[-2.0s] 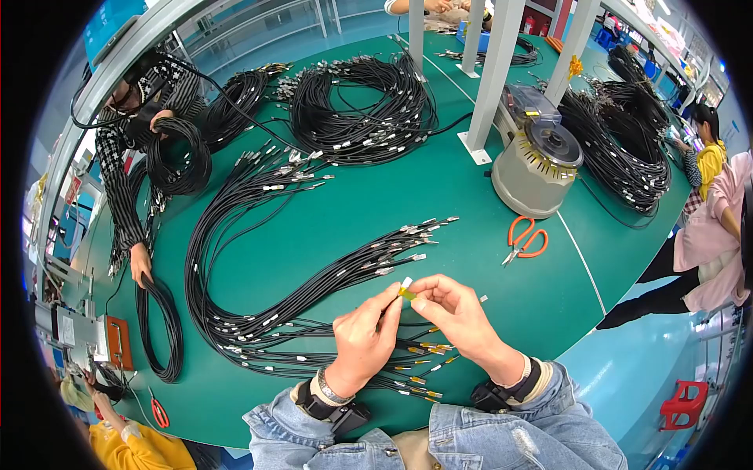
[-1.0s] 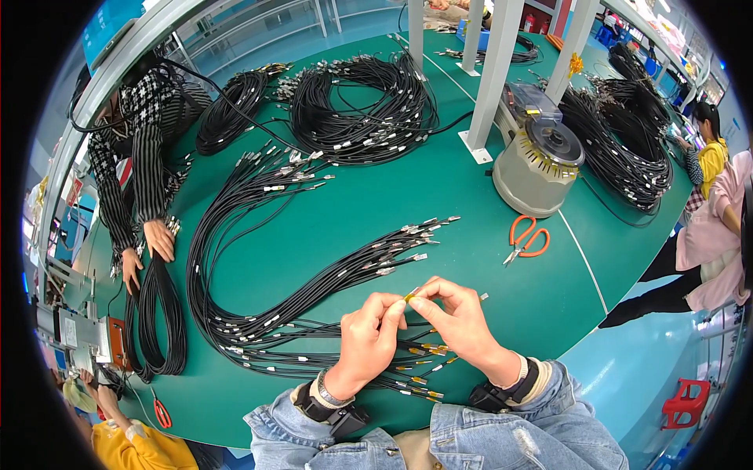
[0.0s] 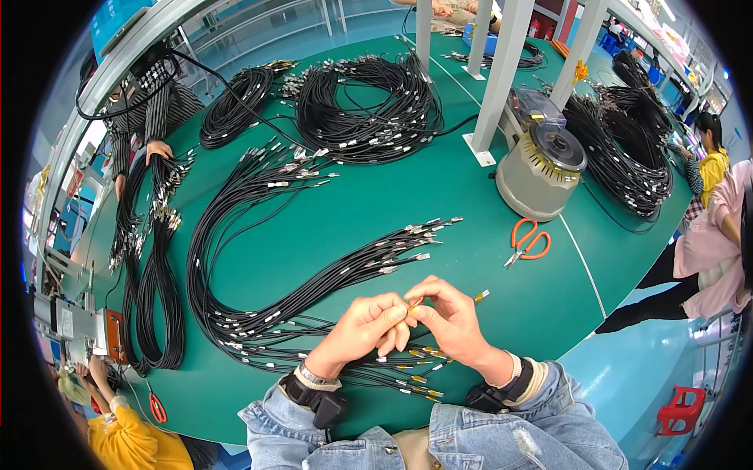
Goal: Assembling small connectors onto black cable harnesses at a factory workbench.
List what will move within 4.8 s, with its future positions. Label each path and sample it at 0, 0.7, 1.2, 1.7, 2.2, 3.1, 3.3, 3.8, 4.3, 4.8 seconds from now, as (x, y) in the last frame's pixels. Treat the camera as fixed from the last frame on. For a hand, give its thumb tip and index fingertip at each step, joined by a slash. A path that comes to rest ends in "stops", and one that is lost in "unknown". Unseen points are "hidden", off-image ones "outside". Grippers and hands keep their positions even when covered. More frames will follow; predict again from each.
black cable with metal connector: (412, 305) (432, 310) (465, 315) (483, 301) stops
black cable with metal connector: hidden hidden hidden hidden (392, 269) (397, 286) (383, 279) (390, 286) (395, 289) (393, 297)
piece of yellow tape: (412, 308) (435, 310) (451, 308) (467, 305) (482, 302) stops
piece of yellow tape: hidden hidden hidden hidden hidden hidden hidden (577, 178) (574, 178) (392, 303)
left hand: (402, 306)/(409, 323) (427, 311)/(434, 320) (346, 284)/(340, 277) (338, 282)/(333, 277) (346, 296)/(339, 294) (391, 298)/(393, 298) (381, 298)/(380, 296) (382, 301)/(383, 296) (384, 301)/(384, 297) (385, 312)/(383, 304)
right hand: (413, 309)/(410, 300) (438, 305)/(430, 307) (455, 302)/(456, 299) (440, 276)/(437, 266) (432, 256)/(425, 238) (409, 282)/(400, 276) (467, 233)/(459, 228) (582, 175)/(578, 178) (577, 183)/(574, 184) (395, 309)/(395, 310)

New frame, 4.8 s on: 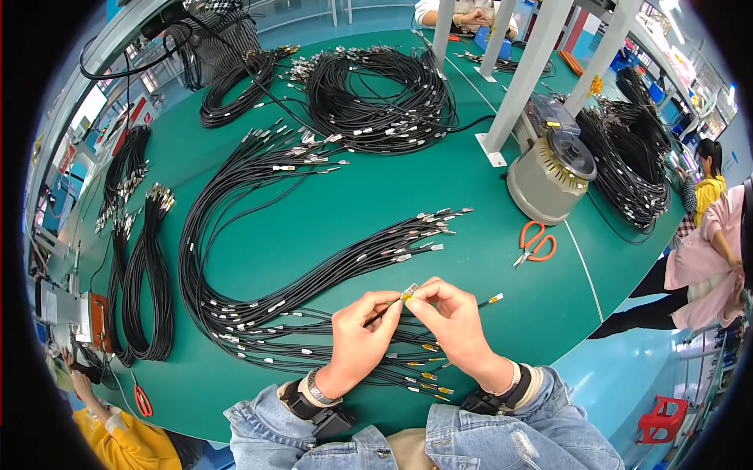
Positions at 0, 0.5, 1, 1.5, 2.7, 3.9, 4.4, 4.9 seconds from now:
black cable with metal connector: (407, 291) (407, 292) (406, 294) (411, 293) (399, 296) (386, 299) (404, 303) (455, 311)
piece of yellow tape: (406, 297) (406, 295) (406, 296) hidden (402, 296) (387, 302) (407, 303) hidden
left hand: (398, 306)/(396, 298) (397, 306)/(395, 298) (398, 308)/(396, 300) (394, 307)/(404, 288) (391, 305)/(391, 299) (378, 302)/(387, 328) (402, 308)/(406, 316) (369, 275)/(365, 267)
right hand: (410, 304)/(409, 304) (408, 302)/(408, 302) (407, 301)/(409, 303) (409, 301)/(410, 302) (406, 305)/(404, 307) (403, 307)/(397, 304) (415, 300)/(406, 300) (442, 300)/(439, 300)

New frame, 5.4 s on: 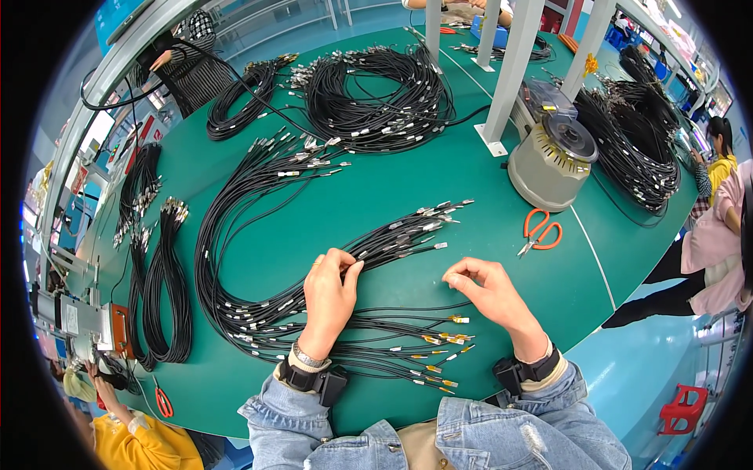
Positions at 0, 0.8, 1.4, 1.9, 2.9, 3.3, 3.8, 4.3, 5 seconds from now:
black cable with metal connector: (402, 253) (453, 283) (457, 283) (455, 288) (451, 283) stops
piece of yellow tape: hidden hidden hidden hidden (474, 286) (448, 290) stops
left hand: (359, 266)/(351, 266) (452, 295)/(446, 285) (439, 294)/(434, 289) (439, 297)/(437, 293) (439, 295)/(438, 290) (440, 297)/(439, 292) (438, 298)/(438, 294) (438, 300)/(438, 292) (436, 298)/(440, 283)
right hand: (449, 281)/(448, 280) (463, 276)/(457, 277) (462, 277)/(458, 281) (597, 180)/(591, 180) (478, 292)/(481, 292) (449, 299)/(451, 300) stops

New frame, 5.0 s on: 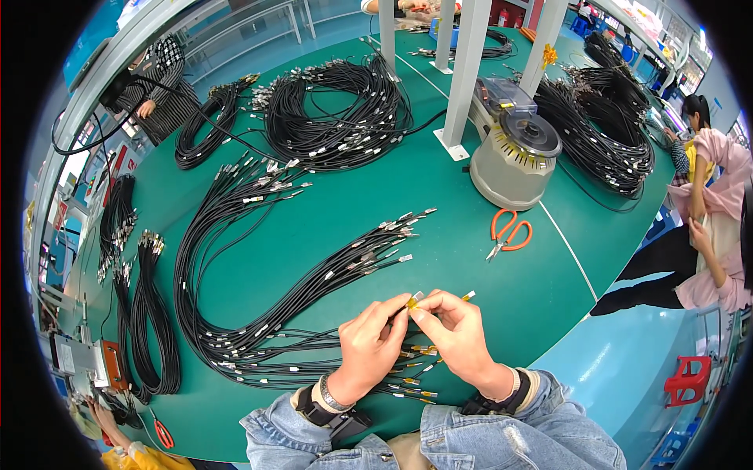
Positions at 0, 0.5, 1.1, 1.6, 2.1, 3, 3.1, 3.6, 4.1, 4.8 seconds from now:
black cable with metal connector: (414, 300) (414, 301) (414, 301) (414, 303) (414, 303) (413, 302) (413, 302) (409, 307) (415, 312) (429, 306)
piece of yellow tape: (412, 302) (412, 303) (412, 305) (413, 304) (413, 304) (412, 304) (412, 303) (408, 309) (415, 313) (428, 306)
left hand: (404, 312)/(405, 297) (404, 314)/(403, 300) (404, 316)/(400, 308) (401, 313)/(397, 312) (402, 312)/(399, 314) (399, 313)/(397, 318) (399, 313)/(398, 319) (395, 310)/(401, 324) (407, 312)/(416, 324) (398, 307)/(397, 296)
right hand: (415, 315)/(413, 312) (415, 313)/(414, 312) (414, 311)/(414, 312) (415, 311)/(413, 311) (417, 310)/(412, 312) (415, 310)/(412, 311) (414, 311)/(413, 310) (416, 313)/(408, 308) (424, 308)/(412, 302) (433, 303)/(427, 302)

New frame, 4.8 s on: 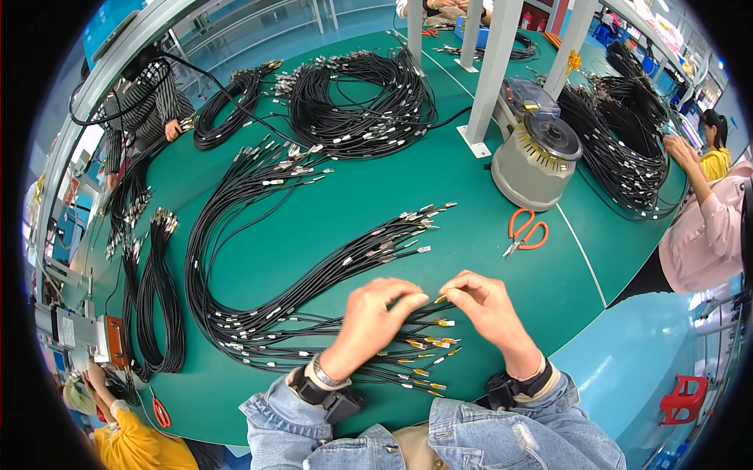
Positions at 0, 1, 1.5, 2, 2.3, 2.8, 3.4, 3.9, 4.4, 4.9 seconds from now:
black cable with metal connector: (442, 298) hidden hidden (481, 295) (481, 295) (481, 295) (481, 295) (481, 295) (481, 295) hidden
black cable with metal connector: hidden (430, 297) (432, 295) (424, 292) (424, 294) (422, 291) (425, 290) (421, 284) (415, 287) (422, 305)
piece of yellow tape: (441, 298) hidden hidden (479, 296) (479, 296) (479, 296) (479, 296) (479, 296) (479, 296) hidden
piece of yellow tape: hidden hidden hidden (563, 166) (556, 165) (494, 236) (430, 300) (468, 254) (499, 213) (417, 284)
orange-handled scissors: (525, 234) (525, 234) (525, 234) (525, 234) (525, 234) (525, 234) (525, 234) (518, 234) (502, 252) (453, 287)
left hand: (412, 297)/(412, 286) (410, 322)/(406, 312) (422, 307)/(421, 301) (411, 305)/(406, 301) (411, 306)/(406, 302) (410, 307)/(405, 302) (410, 306)/(406, 302) (400, 300)/(402, 289) (399, 302)/(411, 293) (404, 311)/(417, 307)
right hand: (447, 295)/(441, 295) (438, 289)/(434, 290) (445, 288)/(440, 289) (569, 165)/(563, 166) (558, 162)/(555, 170) (499, 242)/(500, 247) (433, 305)/(431, 300) (535, 231)/(519, 208) (504, 276)/(496, 223) (460, 296)/(421, 272)

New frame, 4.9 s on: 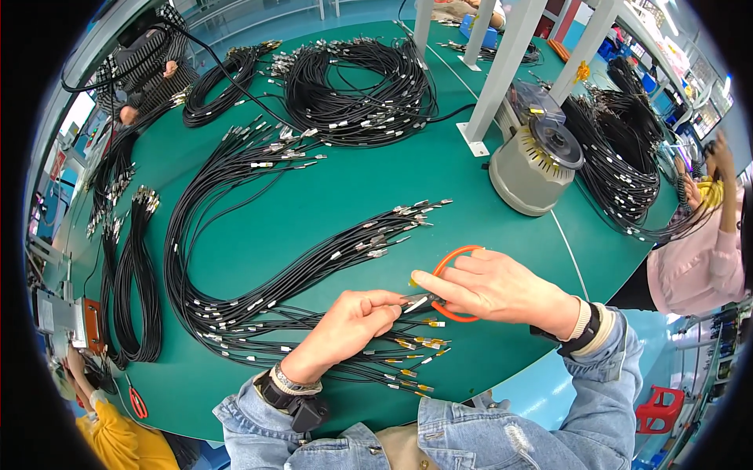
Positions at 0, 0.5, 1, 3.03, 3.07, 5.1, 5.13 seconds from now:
orange-handled scissors: (451, 288) (448, 285) (449, 285) (500, 244) stops
right hand: (455, 296)/(420, 270) (452, 293)/(413, 274) (453, 295)/(420, 266) (421, 302)/(422, 305) (420, 302)/(422, 305) (413, 303)/(411, 302) (412, 304)/(411, 302)

